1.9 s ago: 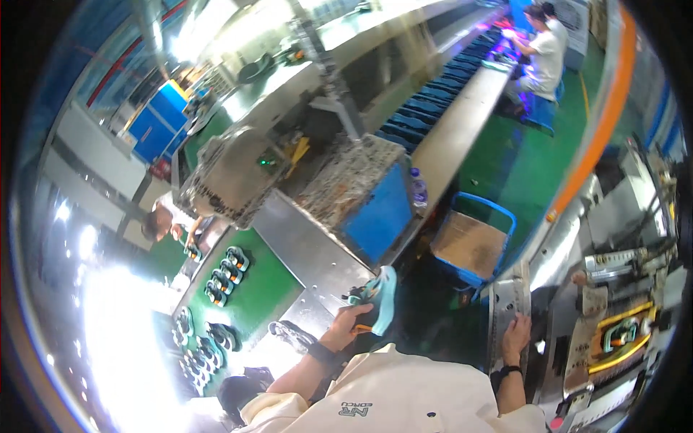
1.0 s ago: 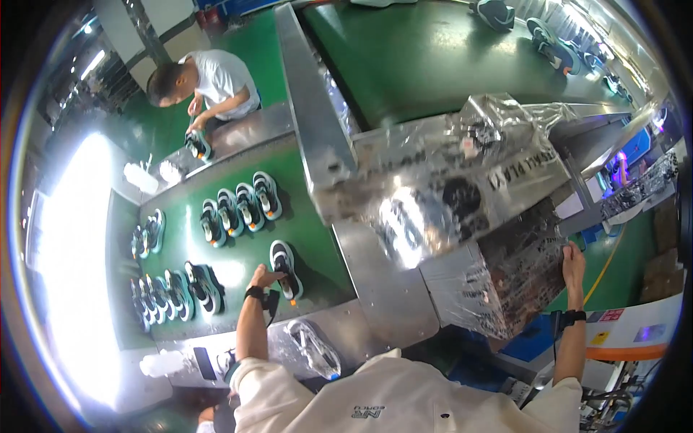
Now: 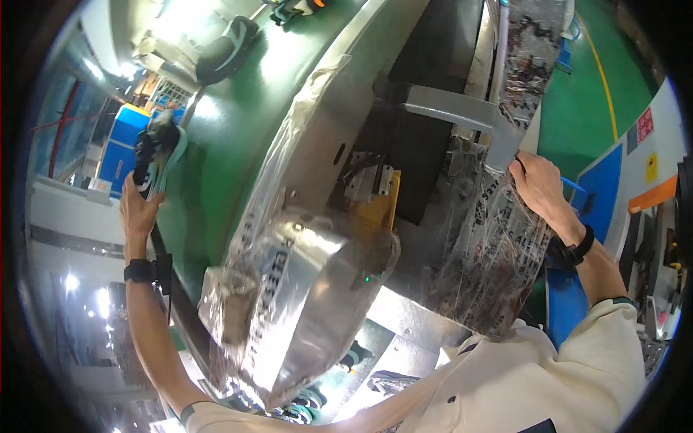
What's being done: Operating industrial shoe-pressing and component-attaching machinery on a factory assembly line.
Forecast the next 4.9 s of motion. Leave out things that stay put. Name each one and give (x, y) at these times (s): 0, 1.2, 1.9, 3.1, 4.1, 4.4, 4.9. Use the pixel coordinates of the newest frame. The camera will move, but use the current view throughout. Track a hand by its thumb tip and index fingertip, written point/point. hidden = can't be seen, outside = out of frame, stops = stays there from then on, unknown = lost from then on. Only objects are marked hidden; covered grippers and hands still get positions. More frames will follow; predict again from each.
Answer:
black and turquoise sneaker: (158, 154) (494, 255) (542, 267) hidden hidden hidden hidden
black and turquoise sneaker: hidden hidden hidden hidden (602, 330) (563, 374) (407, 355)
left hand: (160, 194)/(135, 172) (480, 273)/(453, 238) (479, 292)/(455, 250) (659, 314)/(661, 301) (572, 346)/(570, 337) (539, 385)/(541, 369) (405, 352)/(407, 350)
right hand: (514, 163)/(520, 166) (506, 262)/(498, 211) (529, 280)/(562, 252) unknown

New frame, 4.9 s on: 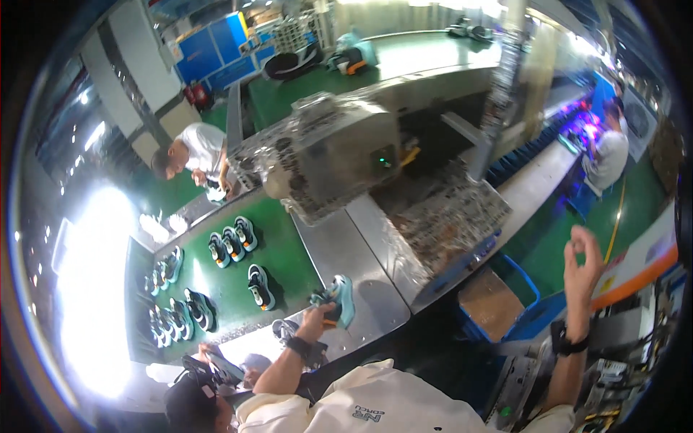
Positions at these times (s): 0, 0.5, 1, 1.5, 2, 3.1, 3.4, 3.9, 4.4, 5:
black and turquoise sneaker: (335, 302) (267, 233) (259, 225) stops
black and turquoise sneaker: (349, 56) (349, 56) (356, 48) (423, 78) (590, 292) hidden outside (584, 426) (584, 426) hidden
black and turquoise sneaker: hidden hidden hidden hidden hidden outside (596, 421) (535, 353) (434, 363) (277, 280)
left hand: (331, 306)/(332, 307) (271, 237)/(267, 240) (291, 258)/(280, 253) (406, 137)/(440, 133) (573, 280)/(579, 280) (576, 431)/(575, 430) (569, 409)/(565, 409) (487, 355)/(488, 344) (408, 363)/(409, 361) (283, 286)/(277, 289)
right hand: (569, 246)/(575, 231) (408, 59)/(375, 40) (381, 56)/(378, 36) (457, 96)/(468, 87) (571, 335)/(604, 315) unknown

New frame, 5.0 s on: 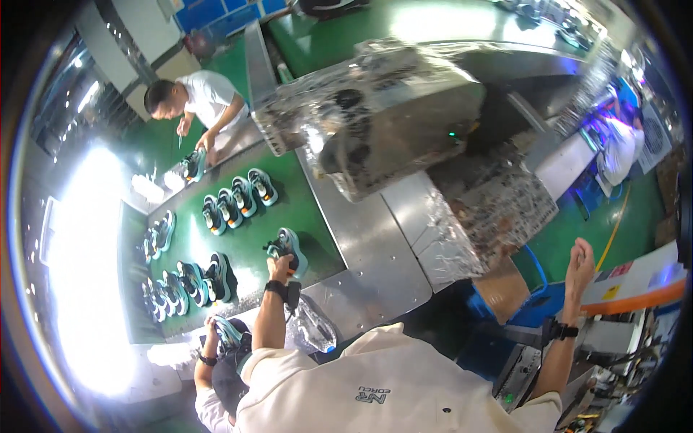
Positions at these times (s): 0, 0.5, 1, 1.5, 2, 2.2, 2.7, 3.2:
black and turquoise sneaker: (287, 252) (271, 259) stops
black and turquoise sneaker: (330, 5) (330, 5) outside (504, 16) (518, 210) (510, 209) (499, 193) (583, 284)
left hand: (291, 257)/(284, 258) (216, 164)/(217, 161) (308, 2)/(294, 4) (397, 9)/outside (475, 223)/(492, 177) (487, 222)/(484, 171) (483, 220)/(480, 170) (564, 301)/(558, 270)
right hand: (576, 247)/(578, 240) (545, 194)/(547, 206) (532, 185)/(534, 200) (539, 180)/(547, 170) (519, 238)/(539, 206) (525, 240)/(540, 201) (509, 209)/(522, 185) (579, 319)/(595, 299)

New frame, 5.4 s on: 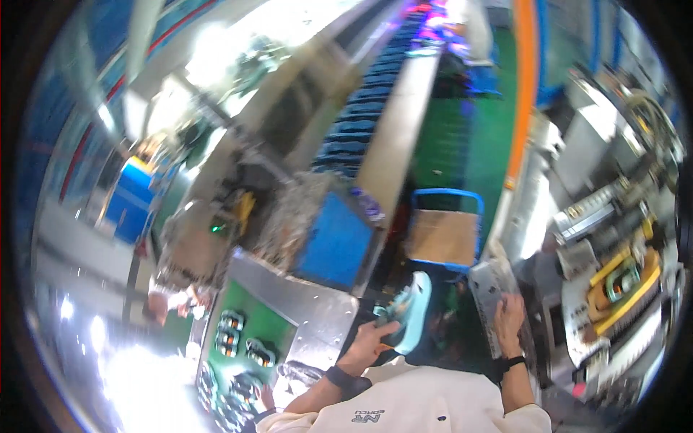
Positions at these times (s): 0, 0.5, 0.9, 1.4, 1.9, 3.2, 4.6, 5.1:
black and turquoise sneaker: (406, 313) (303, 330) (263, 347) (259, 357) stops
black and turquoise sneaker: hidden (209, 111) (209, 111) (209, 111) (209, 111) (237, 215) (262, 227) (475, 295)
left hand: (397, 325)/(400, 323) (313, 339)/(314, 337) (274, 341)/(274, 347) (183, 325)/(182, 325) (183, 146)/(175, 140) (237, 240)/(217, 226) (261, 242)/(240, 223) (462, 320)/(477, 302)
right hand: (503, 304)/(505, 298) (513, 294)/(515, 288) (498, 241)/(502, 240) (341, 168)/(342, 163) (315, 184)/(313, 177) (312, 182)/(310, 177) (272, 239)/(266, 214) (466, 345)/(516, 315)

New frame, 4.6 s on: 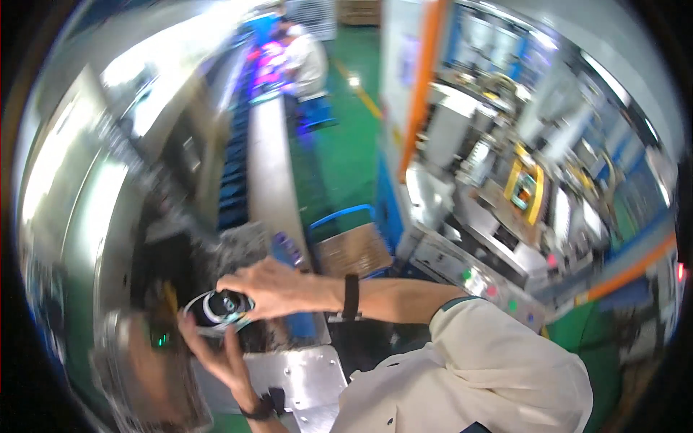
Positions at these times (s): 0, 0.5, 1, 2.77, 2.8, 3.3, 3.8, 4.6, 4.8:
black and turquoise sneaker: (220, 309) (474, 239) (592, 256) (516, 186) (516, 186) (516, 186) hidden hidden hidden
black and turquoise sneaker: (524, 193) (524, 193) (527, 188) (355, 376) (345, 386) outside outside stops
left hand: (230, 327)/(189, 315) (483, 253)/(475, 243) (532, 190)/(523, 189) (348, 384)/(349, 383) (340, 391)/(341, 389) outside outside unknown
right hand: (246, 314)/(225, 286) (503, 260)/(509, 226) (596, 264)/(603, 260) (447, 260)/(444, 254) (448, 260)/(446, 254) (451, 262)/(449, 258) (457, 265)/(455, 259) (300, 241)/(295, 235) (252, 261)/(248, 258)

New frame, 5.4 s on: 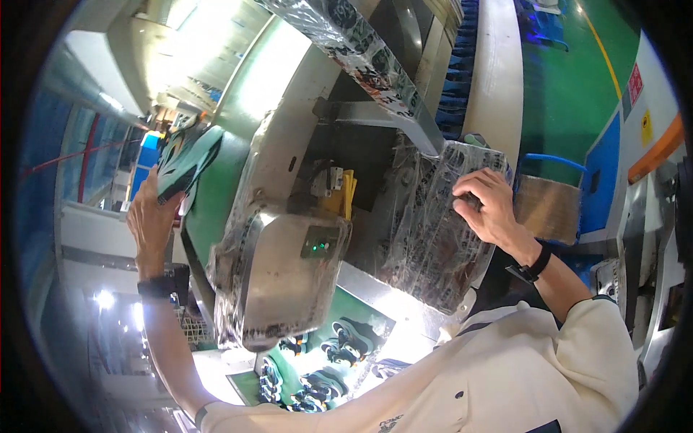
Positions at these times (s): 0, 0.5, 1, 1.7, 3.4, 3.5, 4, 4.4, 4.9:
black and turquoise sneaker: (188, 160) (445, 245) (429, 243) (410, 228) hidden hidden hidden hidden hidden
black and turquoise sneaker: hidden hidden hidden hidden hidden (644, 298) (563, 313) (514, 354) (377, 319)
left hand: (176, 196)/(154, 165) (389, 282)/(373, 240) (437, 258)/(386, 227) (427, 256)/(376, 232) unknown
right hand: (459, 202)/(461, 193) (465, 270)/(461, 212) (444, 257)/(417, 208) (435, 247)/(431, 210) unknown

